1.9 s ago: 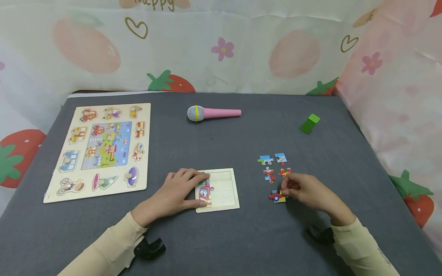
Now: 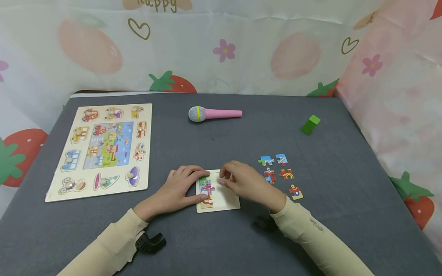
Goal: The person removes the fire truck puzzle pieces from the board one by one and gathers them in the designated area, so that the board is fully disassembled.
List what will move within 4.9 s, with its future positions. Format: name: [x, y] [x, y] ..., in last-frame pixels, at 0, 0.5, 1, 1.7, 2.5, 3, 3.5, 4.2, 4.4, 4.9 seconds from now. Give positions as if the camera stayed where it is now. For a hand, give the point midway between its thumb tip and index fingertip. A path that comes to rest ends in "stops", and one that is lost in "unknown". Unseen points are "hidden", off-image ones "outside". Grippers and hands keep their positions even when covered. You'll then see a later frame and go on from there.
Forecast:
blue and green puzzle corner piece: [204, 182] [204, 182] [203, 179] [203, 179] [203, 179] [204, 179] [204, 178] [237, 159] [251, 157] [251, 159]
right hand: [219, 177] [209, 180] [207, 178] [206, 179] [206, 178] [207, 177] [207, 177] [238, 158] [251, 154] [249, 155]

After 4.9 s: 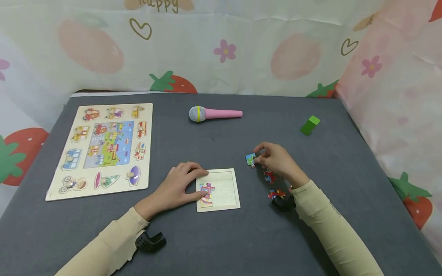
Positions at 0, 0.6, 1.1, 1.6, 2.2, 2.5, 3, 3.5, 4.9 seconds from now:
puzzle piece with red truck window: [207, 189] [207, 189] [207, 189] [207, 189] [206, 191] [206, 191] [205, 191] [206, 190] [253, 176]
right hand: [249, 155] [247, 157] [243, 155] [213, 183] [208, 182] [208, 181] [208, 181] [209, 181] [252, 169]

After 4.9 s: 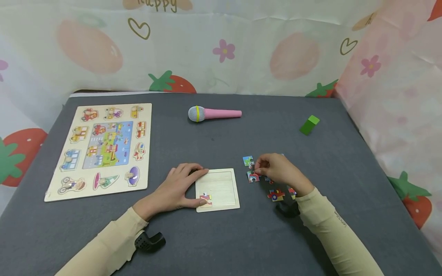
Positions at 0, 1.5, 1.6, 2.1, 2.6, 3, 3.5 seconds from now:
puzzle corner piece with red truck bumper: [207, 200] [205, 200] [205, 200] [206, 200] [206, 199] [212, 196] [260, 195]
right hand: [252, 169] [207, 193] [208, 192] [209, 191] [206, 189] [213, 184] [255, 185]

